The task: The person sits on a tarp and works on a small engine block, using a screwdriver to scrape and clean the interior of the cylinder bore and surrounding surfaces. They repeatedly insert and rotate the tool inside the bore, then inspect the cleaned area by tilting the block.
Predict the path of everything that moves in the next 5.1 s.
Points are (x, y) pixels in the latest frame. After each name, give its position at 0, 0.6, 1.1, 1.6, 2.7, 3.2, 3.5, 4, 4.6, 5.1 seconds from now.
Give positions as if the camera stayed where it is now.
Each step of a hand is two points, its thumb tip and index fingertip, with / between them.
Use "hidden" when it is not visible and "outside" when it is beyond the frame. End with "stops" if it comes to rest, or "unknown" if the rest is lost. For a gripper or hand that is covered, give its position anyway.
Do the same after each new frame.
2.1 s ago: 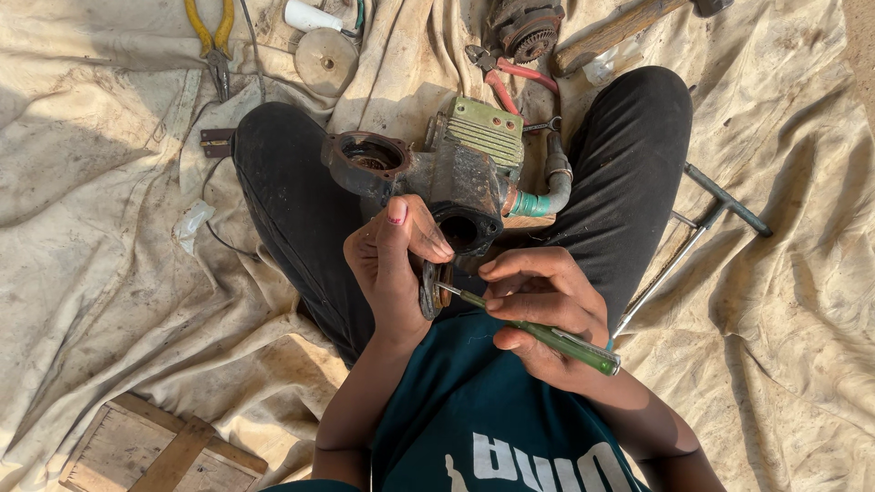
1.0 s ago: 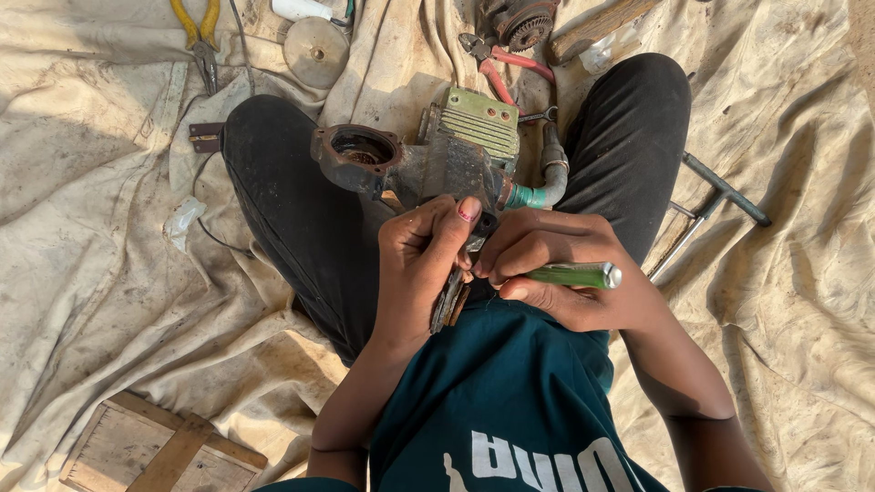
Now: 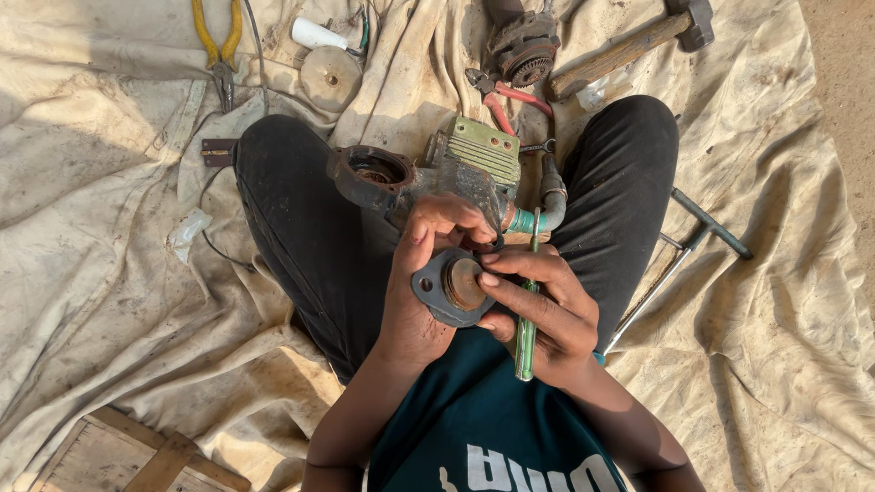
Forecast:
green-handled screwdriver: (528, 297) (584, 309) (547, 326) (527, 317) (534, 326) (533, 355) (520, 376) (532, 327) (519, 284) (558, 337)
oval flange plate with spring valve: (457, 286) (471, 260) (433, 257) (439, 248) (454, 267) (452, 281) (453, 282) (446, 275) (438, 269) (436, 244)
left hand: (417, 216)/(470, 228) (466, 235)/(499, 200) (385, 219)/(453, 232) (396, 215)/(443, 225) (418, 233)/(451, 235) (424, 248)/(451, 251) (424, 252)/(450, 254) (415, 242)/(445, 247) (401, 237)/(432, 237) (396, 209)/(431, 217)
right hand: (471, 326)/(483, 278) (625, 368)/(598, 272) (531, 353)/(544, 318) (507, 330)/(517, 319) (503, 337)/(498, 315) (499, 358)/(505, 335) (476, 369)/(489, 348) (510, 332)/(503, 314) (525, 279)/(505, 273) (541, 345)/(538, 325)

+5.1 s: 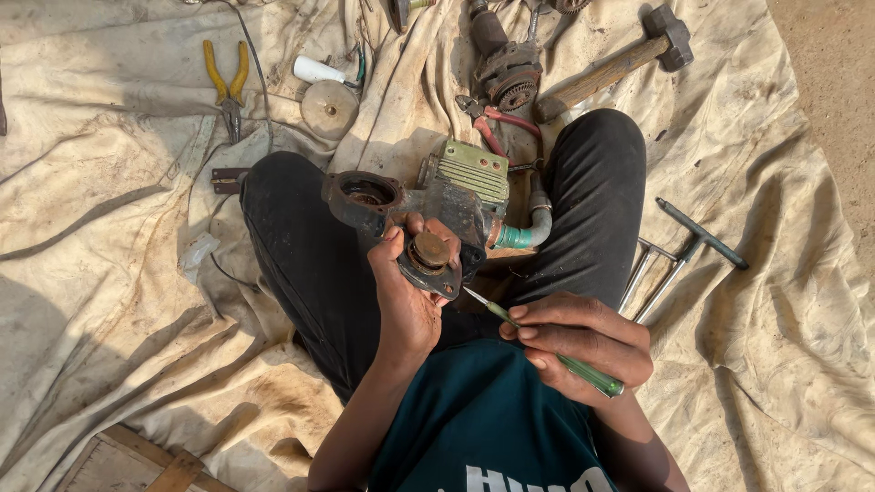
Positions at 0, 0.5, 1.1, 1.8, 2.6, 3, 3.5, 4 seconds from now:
green-handled screwdriver: (543, 343) (544, 249) (538, 258) (627, 190) (581, 271) (586, 259) (548, 233) (517, 248)
oval flange plate with spring valve: (428, 258) (447, 197) (461, 195) (514, 142) (510, 183) (514, 180) (487, 190) (453, 193)
left hand: (390, 226)/(423, 233) (409, 161)/(446, 171) (424, 156)/(461, 168) (472, 99)/(509, 111) (399, 145)/(511, 163) (393, 137)/(511, 155) (428, 95)/(465, 163) (400, 100)/(425, 169)
right hand: (526, 351)/(524, 332) (525, 264)/(529, 245) (520, 280)/(526, 263) (613, 197)/(611, 180) (587, 306)/(566, 266) (613, 303)/(589, 262) (539, 240)/(551, 205) (502, 254)/(511, 221)

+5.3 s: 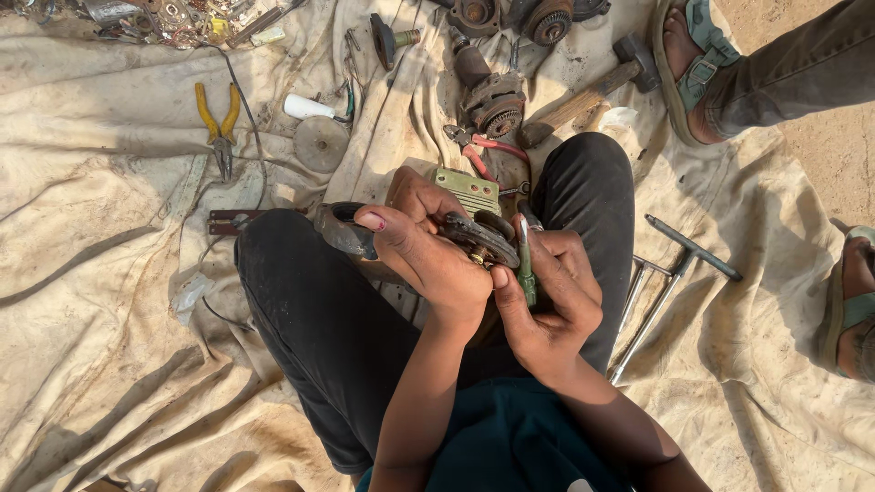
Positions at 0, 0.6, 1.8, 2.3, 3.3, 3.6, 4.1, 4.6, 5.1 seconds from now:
green-handled screwdriver: (526, 271) (506, 284) (497, 291) (488, 279) (491, 255) (494, 248) (502, 254) (495, 281) (490, 291)
oval flange plate with spring valve: (480, 239) (429, 243) (435, 254) (431, 245) (448, 215) (458, 201) (459, 224) (442, 218) (443, 225)
left hand: (368, 216)/(450, 230) (283, 238)/(394, 238) (301, 213)/(405, 234) (307, 227)/(400, 233) (331, 190)/(416, 200) (406, 190)/(442, 177) (476, 205)/(464, 201) (398, 174)/(416, 180) (340, 159)/(440, 189)
right hand: (497, 269)/(526, 223) (497, 296)/(495, 262) (517, 297)/(494, 273) (502, 294)/(483, 268) (500, 272)/(491, 246) (498, 266)/(491, 234) (507, 269)/(493, 227) (478, 286)/(476, 244) (474, 293)/(474, 262)

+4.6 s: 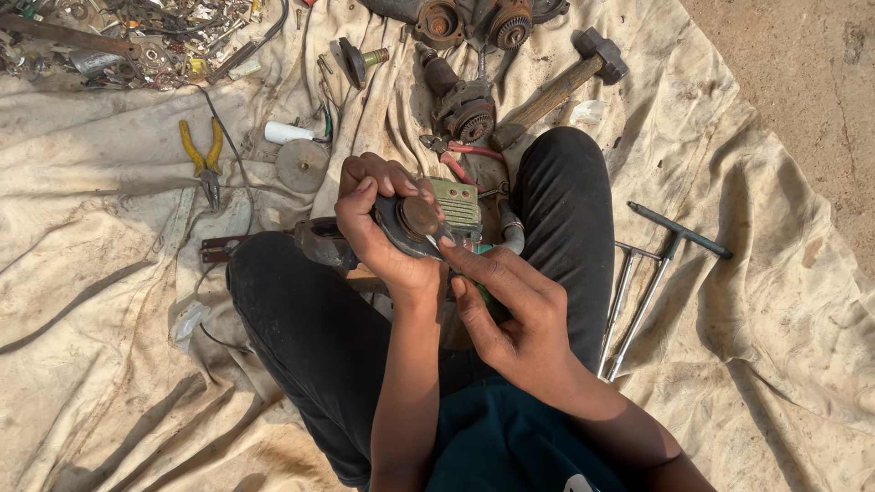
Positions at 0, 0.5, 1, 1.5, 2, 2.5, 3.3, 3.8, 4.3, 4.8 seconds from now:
green-handled screwdriver: (469, 277) (466, 288) (445, 285) (446, 273) (467, 247) (452, 246) (454, 230) (449, 241) (438, 260) (452, 290)
left hand: (366, 185)/(385, 188) (307, 175)/(405, 194) (313, 172)/(403, 209) (325, 172)/(405, 198) (338, 172)/(407, 183) (337, 151)/(407, 193) (340, 150)/(414, 197) (337, 151)/(413, 196) (336, 148)/(413, 197) (327, 162)/(409, 198)
right hand: (454, 284)/(446, 243) (451, 292)/(448, 261) (443, 296)/(439, 269) (452, 286)/(452, 266) (468, 261)/(475, 246) (460, 266)/(458, 249) (458, 258)/(454, 241) (464, 256)/(460, 241) (456, 270)/(450, 250) (421, 332)/(429, 246)

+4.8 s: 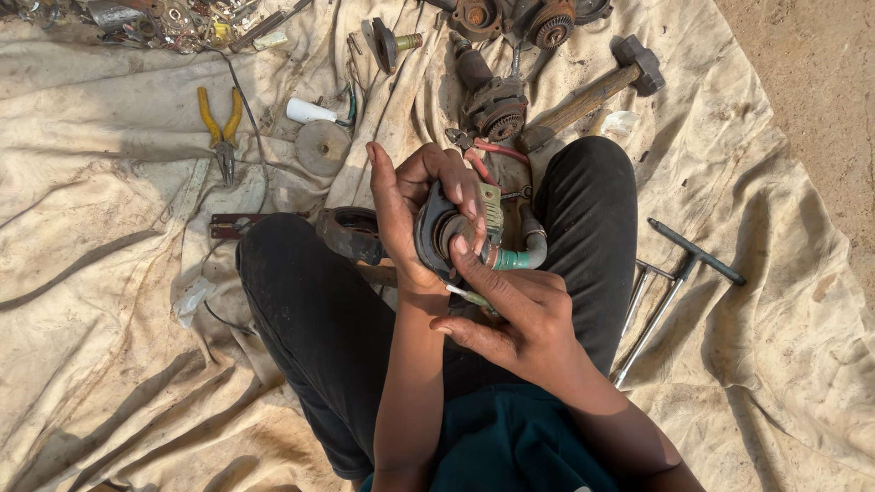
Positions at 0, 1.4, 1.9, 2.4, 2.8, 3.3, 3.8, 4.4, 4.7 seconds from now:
green-handled screwdriver: (480, 301) (491, 267) (475, 303) (471, 266) (470, 264) (471, 264) (487, 266) (467, 255) (500, 230)
oval flange plate with spring valve: (444, 234) (432, 243) (435, 232) (419, 220) (422, 218) (423, 216) (432, 219) (423, 213) (464, 187)
left hand: (363, 154)/(446, 201) (344, 156)/(437, 209) (330, 164)/(426, 196) (317, 172)/(398, 186) (324, 170)/(401, 185) (324, 168)/(399, 185) (333, 185)/(408, 190) (340, 188)/(399, 194) (417, 143)/(437, 167)
right hand: (443, 340)/(461, 253) (495, 294)/(485, 256) (473, 313)/(459, 278) (473, 287)/(469, 250) (470, 284)/(465, 251) (478, 285)/(469, 250) (481, 276)/(473, 244) (463, 261)/(461, 232) (496, 243)/(492, 211)

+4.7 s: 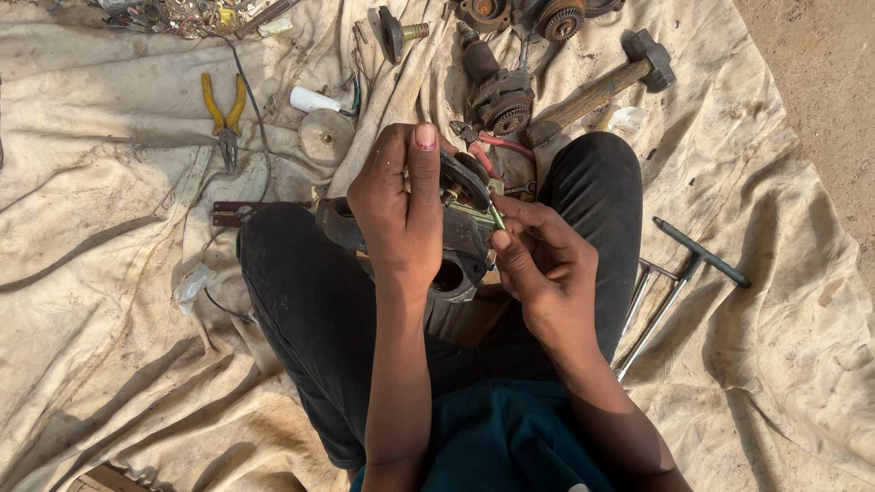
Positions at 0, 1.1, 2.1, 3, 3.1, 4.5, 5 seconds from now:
green-handled screwdriver: (500, 224) (504, 248) (553, 313) (547, 277) (548, 274) (569, 264) (521, 242)
oval flange plate with spring valve: (463, 179) (463, 241) (496, 257) (489, 246) (489, 243) (511, 223) (457, 140)
small engine block with green finned head: (454, 234) (454, 234) (454, 234) (454, 234) (454, 234) (454, 234) (438, 225)
left hand: (417, 133)/(438, 159) (383, 196)/(424, 223) (387, 207)/(445, 232) (501, 287)/(456, 245) (498, 290)/(452, 244) (365, 254)/(342, 245) (334, 214)/(328, 207)
right hand: (496, 238)/(493, 205) (501, 262)/(495, 233) (485, 310)/(536, 239) (496, 271)/(519, 223) (498, 273)/(518, 224) (511, 264)/(548, 200) (533, 258)/(536, 238)

